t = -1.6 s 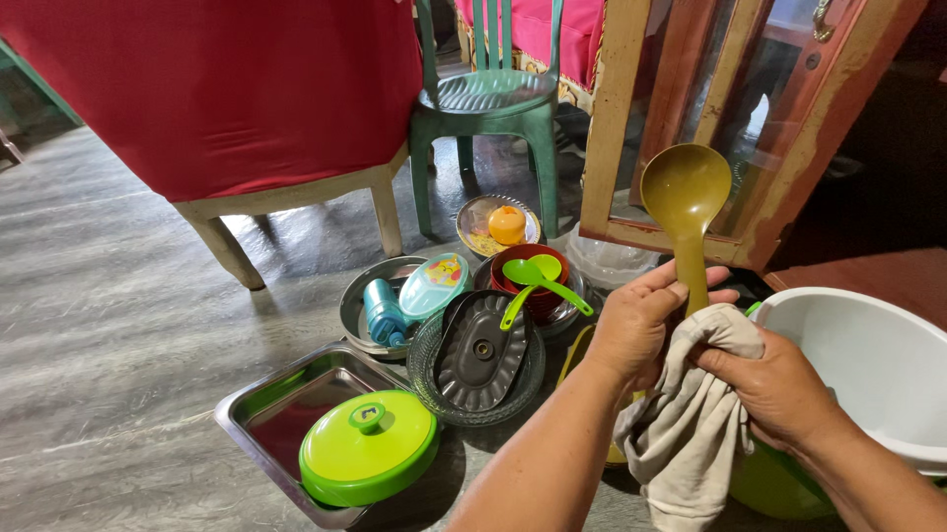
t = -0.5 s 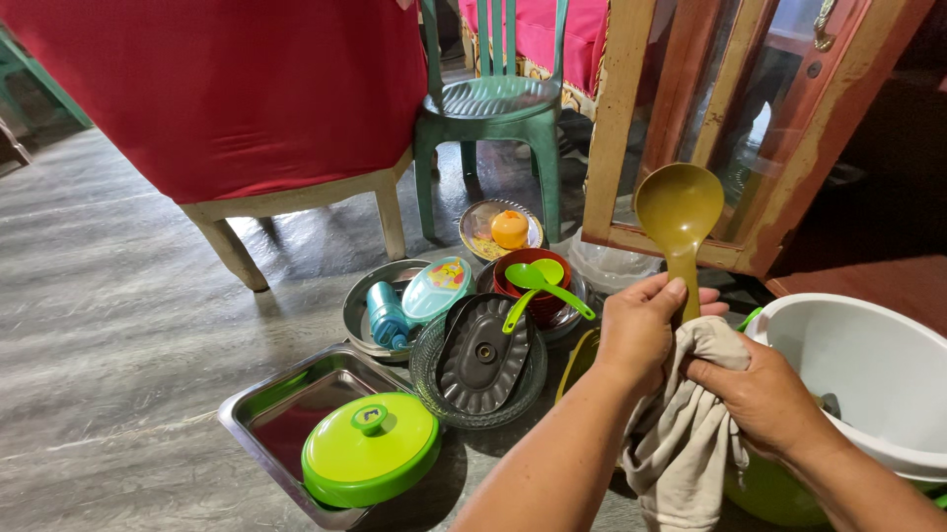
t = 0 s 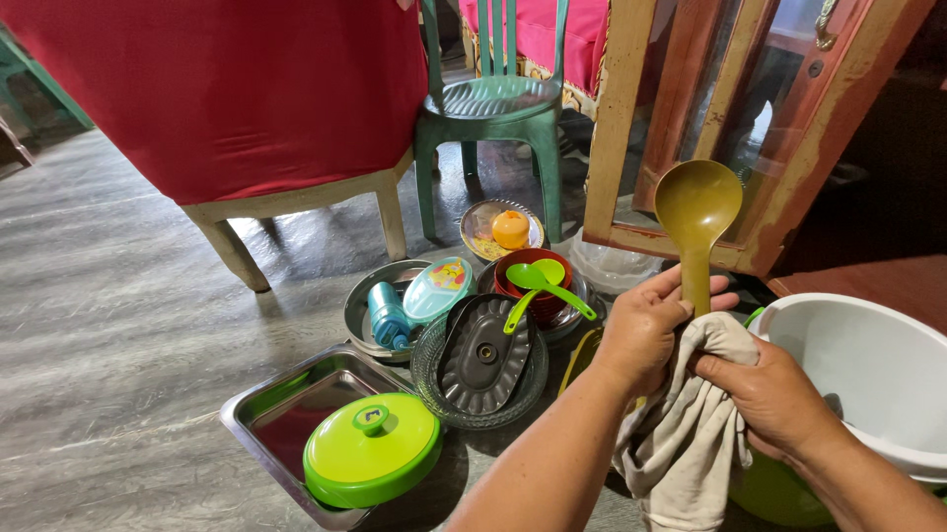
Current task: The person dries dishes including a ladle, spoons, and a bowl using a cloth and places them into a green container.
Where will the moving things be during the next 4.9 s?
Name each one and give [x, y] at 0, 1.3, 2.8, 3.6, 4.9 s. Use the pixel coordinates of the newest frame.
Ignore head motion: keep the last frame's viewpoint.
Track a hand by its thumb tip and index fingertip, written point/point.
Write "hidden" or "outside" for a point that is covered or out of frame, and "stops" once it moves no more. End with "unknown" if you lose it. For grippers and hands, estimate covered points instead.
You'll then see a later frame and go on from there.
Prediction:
olive-brown plastic ladle: [695, 272] [636, 286] [643, 280] [635, 293] [612, 304]
beige drying cloth: [685, 421] [657, 412] [656, 413] [651, 417] [737, 401]
left hand: [698, 296]/[714, 266] [651, 236]/[625, 204] [641, 235]/[649, 218] [601, 228]/[633, 209] [518, 202]/[572, 179]
right hand: [699, 359]/[683, 344] [663, 335]/[638, 328] [651, 320]/[638, 312] [653, 359]/[644, 338] [774, 399]/[751, 349]

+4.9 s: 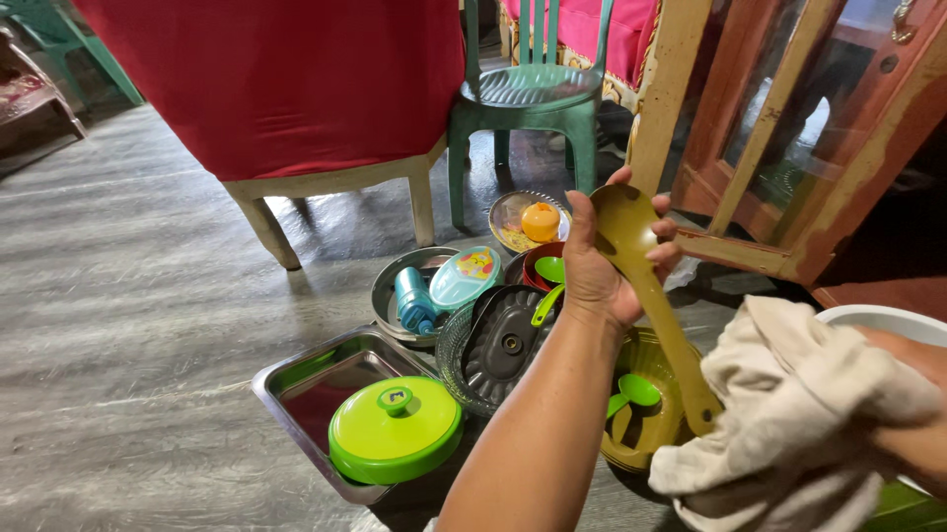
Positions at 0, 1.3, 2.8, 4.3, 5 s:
olive-brown plastic ladle: [657, 303] [655, 311] [663, 318] [680, 315] [735, 349]
beige drying cloth: [784, 414] [684, 404] [700, 412] [687, 438] [723, 462]
left hand: [565, 193]/[622, 171] [626, 202]/[670, 208] [658, 232]/[690, 190] [683, 272]/[699, 226] [703, 256]/[734, 221]
right hand: [827, 415]/[803, 361] [709, 414]/[665, 339] [710, 327]/[667, 338] [670, 356]/[685, 370] [751, 356]/[724, 363]

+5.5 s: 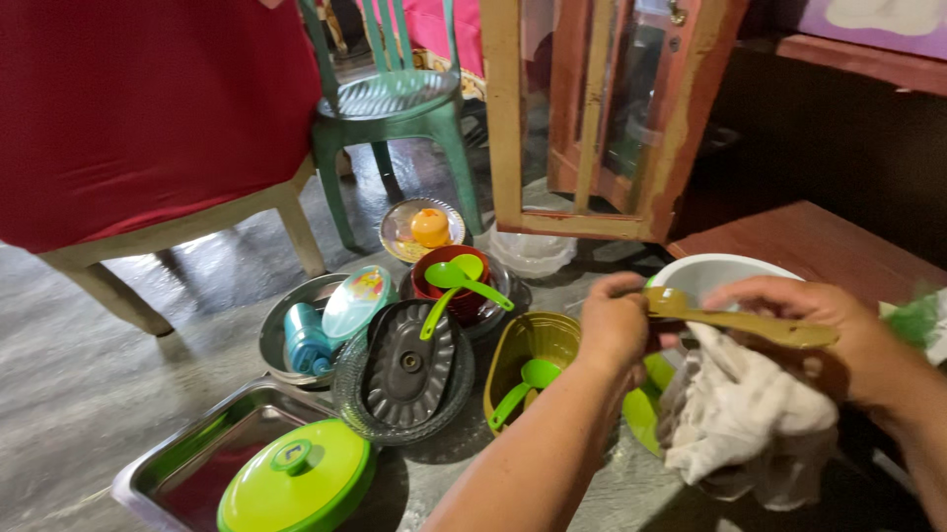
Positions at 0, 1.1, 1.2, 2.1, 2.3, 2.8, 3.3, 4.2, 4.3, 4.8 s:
olive-brown plastic ladle: [728, 321] [743, 378] stops
beige drying cloth: [747, 414] [802, 394] [755, 379] [578, 376] [581, 373] [602, 343] [664, 371] [680, 338] [644, 339] [633, 423]
bright green plastic ladle: [522, 389] [522, 389] [522, 389] [535, 374] [536, 373] [561, 366] [616, 377] [579, 353] [591, 357] [573, 332]
left hand: [637, 301]/[626, 272] [707, 304]/[709, 287] [713, 315]/[718, 288] [535, 394]/[533, 377] [535, 382]/[526, 386] [557, 357]/[580, 346] [613, 380]/[633, 365] [595, 371]/[568, 338] [617, 372]/[590, 328] [586, 376]/[572, 342]
right hand: [748, 333]/[726, 298] [796, 262]/[783, 246] [769, 239]/[745, 236] [572, 341]/[587, 303] [581, 340]/[587, 306] [600, 299]/[601, 255] [616, 276]/[623, 267] [711, 258]/[714, 220] [657, 285]/[655, 249] [596, 353]/[589, 325]

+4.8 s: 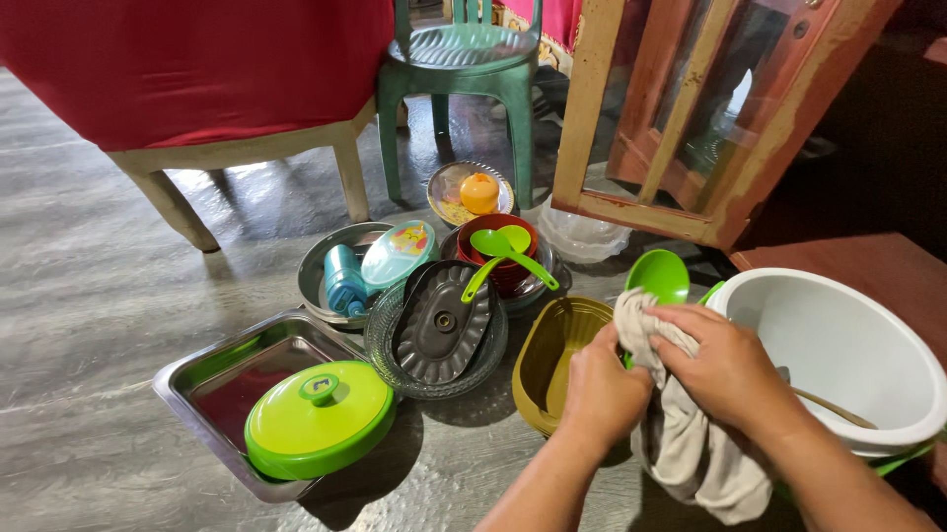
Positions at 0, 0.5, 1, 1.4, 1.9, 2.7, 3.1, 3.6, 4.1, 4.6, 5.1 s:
beige drying cloth: [684, 417] [679, 375] [695, 376] [661, 421] [630, 443] [653, 340] [680, 346] [704, 358] [700, 389] [696, 444] [693, 457]
bright green plastic ladle: [644, 310] [654, 280] [664, 291] [605, 309] [574, 334] [616, 342] [648, 333] [581, 354] [563, 358] [546, 341] [570, 324]
left hand: [641, 361]/[629, 324] [656, 345]/[645, 305] [629, 318]/[630, 308] [597, 305]/[620, 309] [544, 289]/[562, 298] [631, 348]/[645, 333] [656, 344]/[646, 352] [570, 288]/[630, 288] [546, 286]/[602, 291] [533, 295]/[538, 336] [562, 289]/[580, 293]
right hand: [656, 339]/[652, 309] [682, 297]/[681, 276] [667, 315]/[681, 292] [615, 362]/[635, 333] [600, 431]/[617, 392] [653, 306]/[663, 263] [673, 296]/[695, 251] [727, 270]/[714, 252] [682, 306]/[672, 298] [658, 360]/[646, 368] [662, 394]/[664, 404]

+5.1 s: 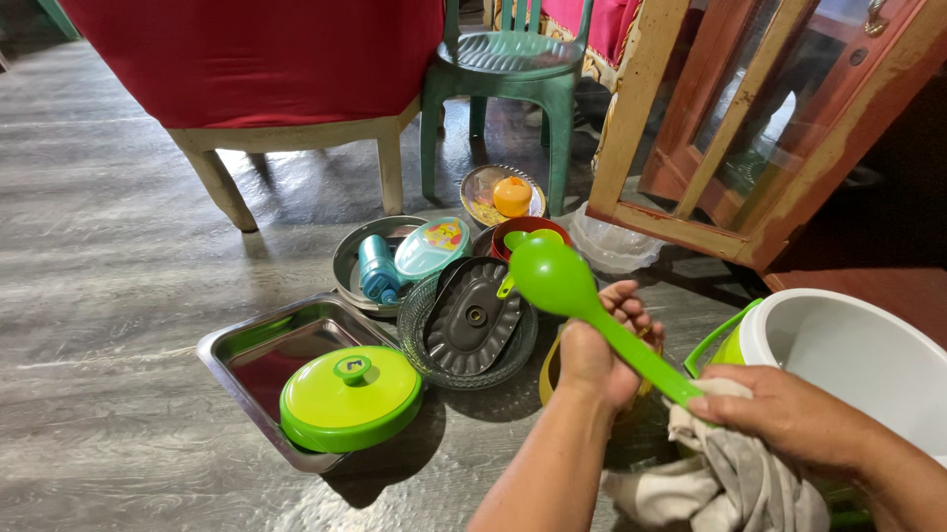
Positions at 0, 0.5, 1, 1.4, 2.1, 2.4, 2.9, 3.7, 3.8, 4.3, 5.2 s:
beige drying cloth: [725, 470] [753, 456] [744, 463] [735, 467] [734, 481] [725, 486] [735, 460] [733, 438] [729, 441] [721, 438] [769, 335]
bright green plastic ladle: [610, 328] [650, 295] [645, 302] [643, 308] [694, 305] [740, 317] [724, 330] [716, 336] [714, 336] [701, 336] [685, 330]
left hand: [601, 293]/[619, 298] [677, 340]/[674, 300] [667, 321]/[668, 323] [630, 307]/[657, 333] [692, 357]/[699, 324] [708, 381]/[719, 334] [687, 362]/[692, 347] [660, 362]/[658, 355] [659, 369]/[659, 352] [666, 362]/[652, 367] [680, 380]/[689, 371]
right hand: [697, 405]/[697, 415] [722, 370]/[724, 377] [715, 369]/[709, 386] [695, 386]/[696, 398] [684, 407]/[684, 407] [686, 411]/[678, 405] [704, 371]/[692, 370] [742, 348]/[716, 354] [741, 343]/[716, 350] [724, 341]/[703, 347] [822, 280]/[853, 270]

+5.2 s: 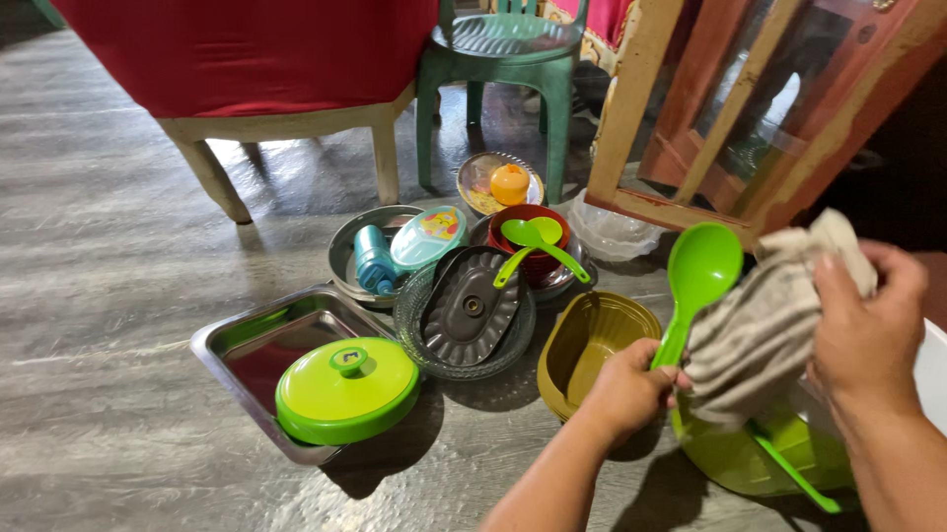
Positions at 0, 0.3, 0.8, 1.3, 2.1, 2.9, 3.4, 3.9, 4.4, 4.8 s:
beige drying cloth: [767, 322] [737, 328] [723, 353] [668, 364] [723, 382] [703, 297] [672, 280] [631, 260] [609, 305] [628, 351]
bright green plastic ladle: [682, 318] [702, 357] [686, 353] [678, 280] [667, 346] [715, 255] [672, 220] [614, 225] [594, 231] [606, 224]
left hand: [677, 369]/[687, 359] [713, 387]/[685, 377] [687, 382]/[666, 372] [654, 345]/[652, 357] [643, 358]/[641, 357] [672, 325]/[681, 308] [691, 218]/[693, 222] [623, 211]/[623, 199] [583, 177]/[589, 170] [608, 194]/[626, 215]
right hand: [821, 265]/[851, 255] [735, 279]/[754, 250] [731, 296]/[722, 269] [657, 329]/[671, 289] [718, 346]/[700, 310] [711, 274]/[693, 266] [664, 276]/[648, 269] [616, 289]/[600, 264] [599, 329]/[582, 292] [621, 358]/[602, 315]

